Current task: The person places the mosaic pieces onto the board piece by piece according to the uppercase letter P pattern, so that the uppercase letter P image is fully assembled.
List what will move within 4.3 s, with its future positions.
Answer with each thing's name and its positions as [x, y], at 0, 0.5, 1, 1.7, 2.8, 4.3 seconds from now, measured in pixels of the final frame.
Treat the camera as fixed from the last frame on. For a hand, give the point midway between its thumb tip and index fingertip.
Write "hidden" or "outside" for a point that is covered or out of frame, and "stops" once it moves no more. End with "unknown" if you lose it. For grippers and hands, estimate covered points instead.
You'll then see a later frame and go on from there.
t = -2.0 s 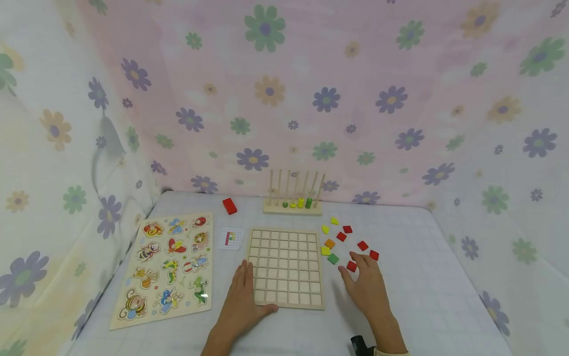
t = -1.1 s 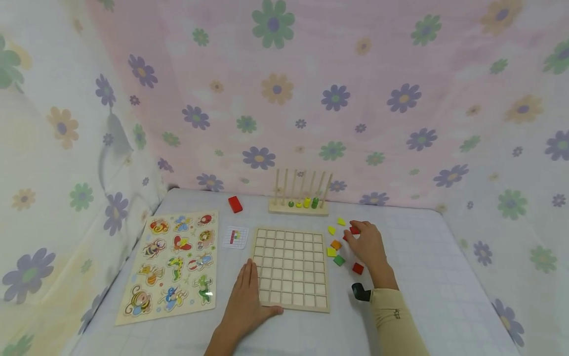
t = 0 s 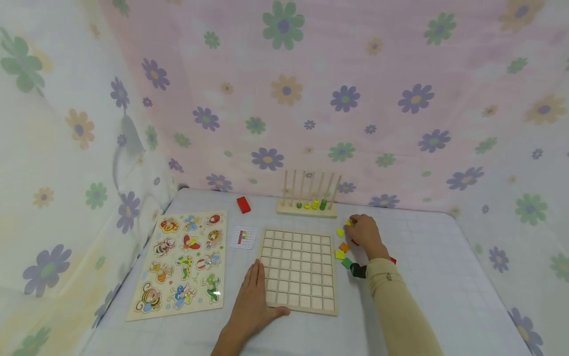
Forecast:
yellow square mosaic tile: [349, 222] [350, 222] [351, 222] [332, 227] [307, 243] [305, 245]
right hand: [354, 223] [354, 222] [354, 222] [334, 228] [309, 247] [306, 250]

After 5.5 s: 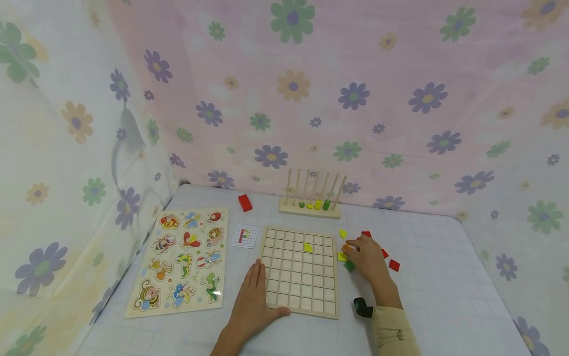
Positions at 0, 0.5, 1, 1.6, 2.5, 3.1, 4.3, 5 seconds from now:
orange square mosaic tile: [346, 248] [347, 249] [347, 249] [346, 247] [335, 244] [319, 245] [299, 246] [298, 246]
right hand: [350, 248] [355, 254] [355, 255] [354, 252] [343, 249] [327, 248] [307, 249] [306, 248]

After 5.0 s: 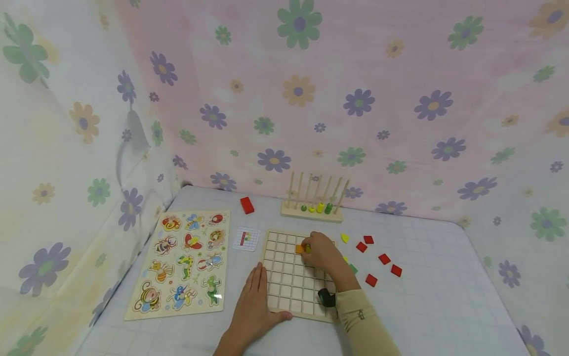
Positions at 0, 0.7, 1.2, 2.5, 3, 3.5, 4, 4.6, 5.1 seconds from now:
red square mosaic tile: [361, 247] [361, 247] [361, 247] [361, 247] [361, 246] [358, 247] [354, 244] [339, 245] [325, 246]
right hand: [307, 252] [305, 252] [325, 240] [371, 251] [370, 251] [366, 254] [359, 251] [344, 249] [330, 250]

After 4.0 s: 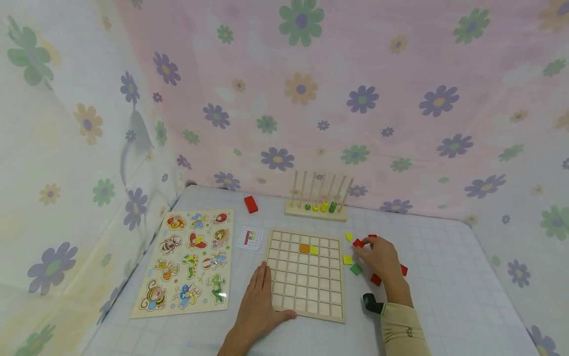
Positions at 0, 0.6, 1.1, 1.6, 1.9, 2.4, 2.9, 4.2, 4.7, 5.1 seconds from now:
red square mosaic tile: [358, 243] [343, 244] [330, 245] [313, 245] [304, 246] [296, 247] stops
right hand: [363, 249] [349, 248] [335, 249] [320, 250] [310, 250] [302, 250] [301, 250] [297, 249] [294, 248] [299, 246]

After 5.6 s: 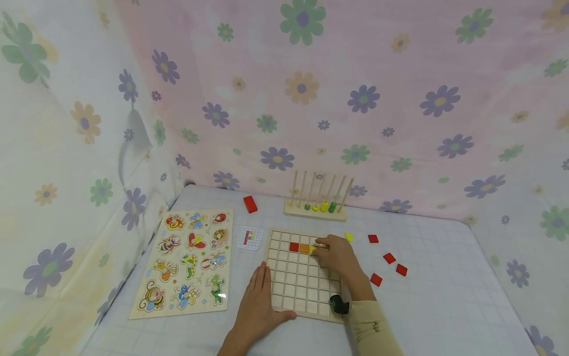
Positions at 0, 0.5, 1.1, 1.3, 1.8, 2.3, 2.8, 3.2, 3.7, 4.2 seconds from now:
red square mosaic tile: [402, 270] [402, 270] [402, 270] [402, 270] [399, 270] [400, 271] [397, 267] [389, 262] [371, 260] [350, 253]
right hand: [318, 248] [354, 257] [390, 267] [404, 269] [410, 276] [409, 279] [406, 274] [398, 269] [380, 266] [359, 258]

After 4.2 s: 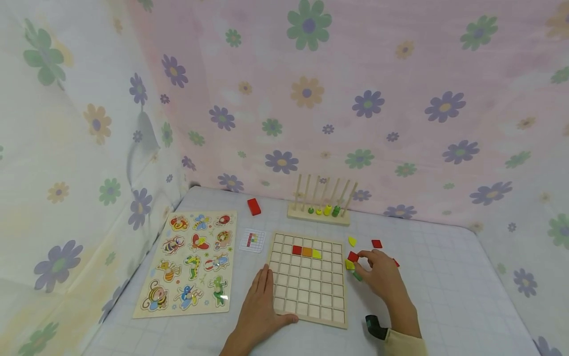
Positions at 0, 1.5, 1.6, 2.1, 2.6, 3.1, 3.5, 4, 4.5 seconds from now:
red square mosaic tile: [353, 257] [299, 258] stops
right hand: [362, 262] [307, 262] stops

